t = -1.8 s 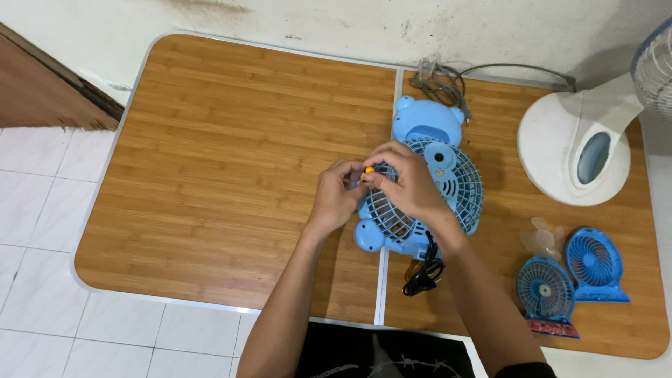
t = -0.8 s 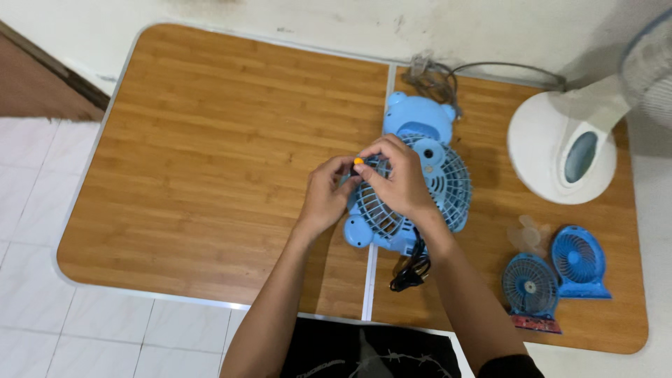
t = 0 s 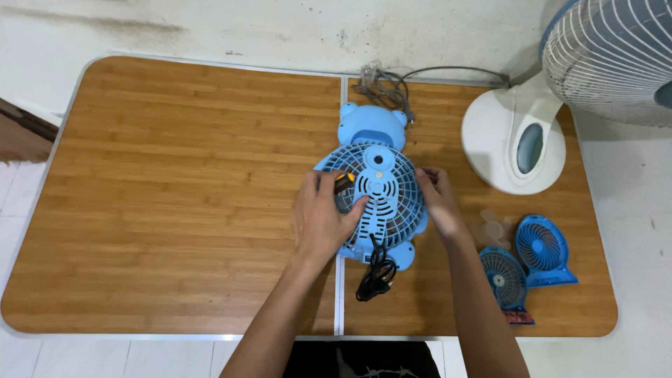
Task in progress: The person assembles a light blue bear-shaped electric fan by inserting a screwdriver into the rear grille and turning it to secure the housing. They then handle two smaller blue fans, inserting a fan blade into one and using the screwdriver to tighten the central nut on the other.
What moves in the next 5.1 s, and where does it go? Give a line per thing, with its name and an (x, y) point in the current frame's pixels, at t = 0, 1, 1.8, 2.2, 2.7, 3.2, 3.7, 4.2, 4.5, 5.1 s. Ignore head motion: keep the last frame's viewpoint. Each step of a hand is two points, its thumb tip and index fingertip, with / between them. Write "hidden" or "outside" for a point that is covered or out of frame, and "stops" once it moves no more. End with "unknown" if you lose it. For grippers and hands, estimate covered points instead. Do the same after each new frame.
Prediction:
light blue bear-shaped fan: (373, 187) (360, 188) (352, 139) (348, 123) (314, 102) (296, 101) (289, 111) (267, 96) (248, 77) (240, 54)
black and orange screwdriver: (343, 183) (299, 168) (270, 170) (282, 167) (264, 182) (254, 187) (210, 164) (203, 157) (241, 143) (227, 114)
left hand: (365, 199)/(340, 172) (331, 177)/(301, 165) (301, 179)/(277, 159) (306, 175)/(288, 155) (296, 200)/(263, 159) (278, 197)/(256, 172) (233, 172)/(208, 142) (219, 149)/(200, 140) (256, 148)/(226, 120) (238, 117)/(215, 91)
right hand: (420, 171)/(419, 169) (408, 165)/(390, 169) (388, 121)/(388, 107) (367, 128)/(383, 105) (300, 137)/(338, 114) (270, 152)/(302, 123) (334, 143)/(355, 96) (311, 133)/(325, 99) (295, 124)/(311, 89) (283, 108)/(307, 76)

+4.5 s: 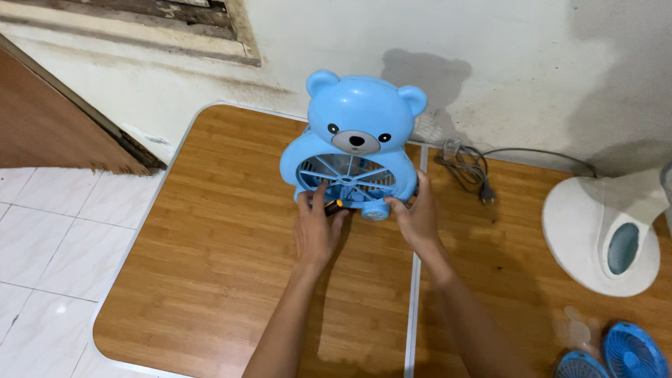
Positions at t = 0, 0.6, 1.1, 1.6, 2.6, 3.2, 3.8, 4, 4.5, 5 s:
light blue bear-shaped fan: (352, 150) (343, 120) (336, 102) (338, 95) (367, 142) stops
black and orange screwdriver: (333, 208) (323, 178) (316, 158) (321, 156) (587, 330) outside (542, 316) (496, 291) (412, 264) (411, 268)
small blue fan rear housing with red circuit board: (582, 367) (582, 367) (582, 367) (582, 367) (582, 367) outside (557, 347) (509, 314) (440, 286) (442, 288)
left hand: (345, 214)/(324, 185) (332, 181)/(317, 157) (326, 163)/(310, 141) (325, 168)/(308, 140) (592, 335)/(587, 322) outside/(595, 362) (543, 323)/(543, 306) (498, 299)/(507, 277) (415, 268)/(418, 252) (413, 268)/(416, 254)
right hand: (387, 198)/(409, 169) (373, 178)/(401, 152) (365, 162)/(396, 134) (369, 163)/(401, 127) (637, 364)/(639, 353) outside (611, 348)/(610, 343) (547, 306)/(545, 302) (466, 272)/(464, 269) (457, 272)/(458, 271)

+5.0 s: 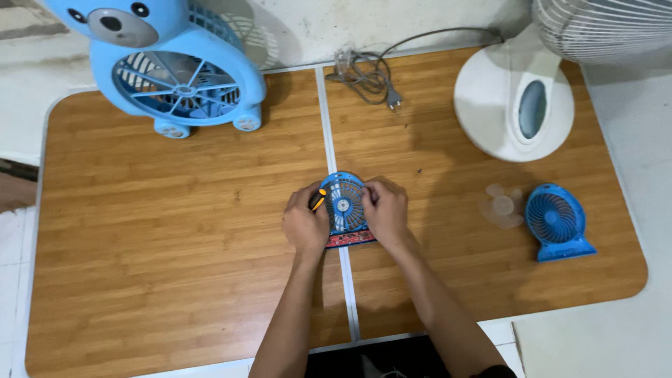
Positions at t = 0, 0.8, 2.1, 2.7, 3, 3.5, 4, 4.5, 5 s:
black and orange screwdriver: (317, 200) (397, 185) (310, 211) (334, 212) (340, 212) stops
small blue fan rear housing with red circuit board: (344, 209) (348, 219) stops
translucent fan blade: (502, 206) (489, 203) (343, 206) (354, 207) stops
left hand: (320, 199)/(318, 184) (404, 190)/(398, 167) (330, 210)/(330, 208) (351, 228)/(333, 203) (351, 223)/(338, 200) stops
right hand: (364, 189)/(366, 187) (510, 206)/(507, 192) (351, 209)/(353, 189) (358, 211)/(366, 192) (355, 212)/(363, 190) (357, 219)/(360, 200) (357, 220)/(363, 216) (358, 218)/(362, 213) (357, 217)/(360, 212)

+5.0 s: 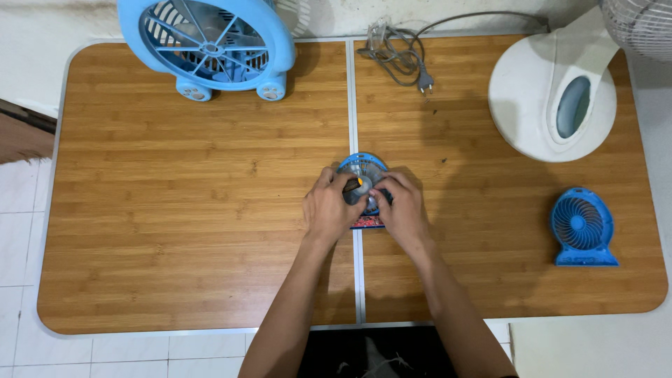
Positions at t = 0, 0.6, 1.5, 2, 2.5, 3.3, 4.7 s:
black and orange screwdriver: (353, 184) (352, 184) (353, 196) (345, 189) (340, 199) (337, 192) (525, 187)
small blue fan rear housing with red circuit board: (364, 196) (364, 195) (362, 197) (363, 193) (359, 194) (362, 190) (377, 201)
translucent fan blade: (364, 185) (364, 183) (361, 185) (362, 185) (360, 186) (363, 183) (396, 177)
small blue fan front cover with spiral grille: (583, 228) (583, 228) (583, 228) (583, 228) (583, 228) (583, 228) (638, 218)
left hand: (365, 198)/(354, 176) (365, 198)/(354, 177) (357, 205)/(358, 181) (358, 197)/(345, 170) (346, 204)/(333, 177) (342, 198)/(332, 170) (522, 197)/(527, 181)
right hand: (372, 192)/(375, 187) (372, 193)/(375, 187) (370, 194)/(369, 183) (371, 193)/(369, 178) (362, 200)/(359, 187) (365, 196)/(367, 179) (584, 213)/(587, 195)

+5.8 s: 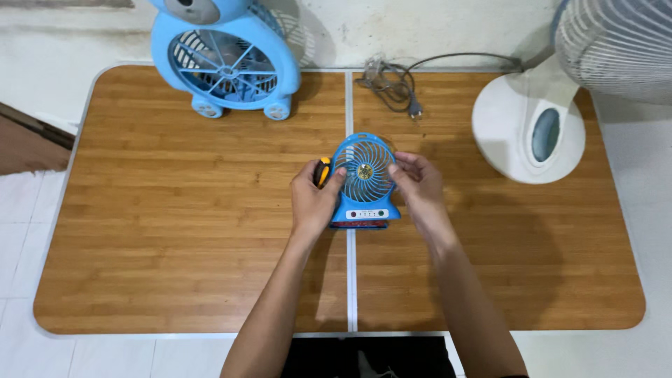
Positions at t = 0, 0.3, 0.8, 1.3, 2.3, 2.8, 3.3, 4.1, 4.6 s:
black and orange screwdriver: (322, 172) (320, 185) (325, 187) (325, 187) (328, 190) (321, 203) (335, 219) (338, 227) (332, 223)
small blue fan front cover with spiral grille: (364, 180) (354, 191) stops
left hand: (344, 168)/(333, 164) (334, 181)/(325, 173) (339, 183)/(330, 175) (340, 185)/(332, 179) (337, 186)/(328, 178) (335, 207)/(325, 205) (342, 231)/(337, 213) stops
right hand: (393, 169)/(396, 156) (376, 185)/(381, 175) (377, 186)/(381, 179) (376, 187)/(381, 179) (374, 185)/(381, 179) (375, 183)/(382, 178) (389, 232)/(382, 215) (380, 225)/(374, 214) (379, 225)/(376, 215)

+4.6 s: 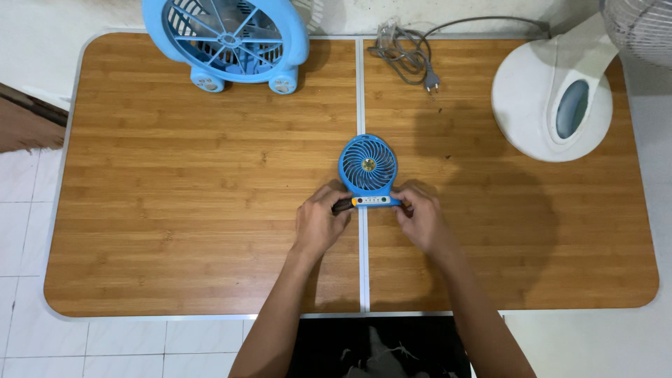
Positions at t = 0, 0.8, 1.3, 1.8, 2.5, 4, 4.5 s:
black and orange screwdriver: (344, 205) (332, 165) (324, 161) (323, 166) (307, 161) (347, 170) (364, 153)
small blue fan rear housing with red circuit board: hidden hidden (366, 135) (368, 142) (361, 155) (389, 175) (398, 176)
left hand: (353, 210)/(350, 193) (350, 170)/(341, 165) (348, 168)/(342, 162) (350, 177)/(345, 158) (336, 154)/(335, 160) (368, 176)/(351, 168) (375, 161)/(361, 146)
right hand: (394, 206)/(391, 195) (378, 168)/(387, 165) (383, 168)/(392, 157) (385, 175)/(392, 155) (355, 185)/(359, 169) (425, 164)/(422, 156) (449, 163)/(448, 155)

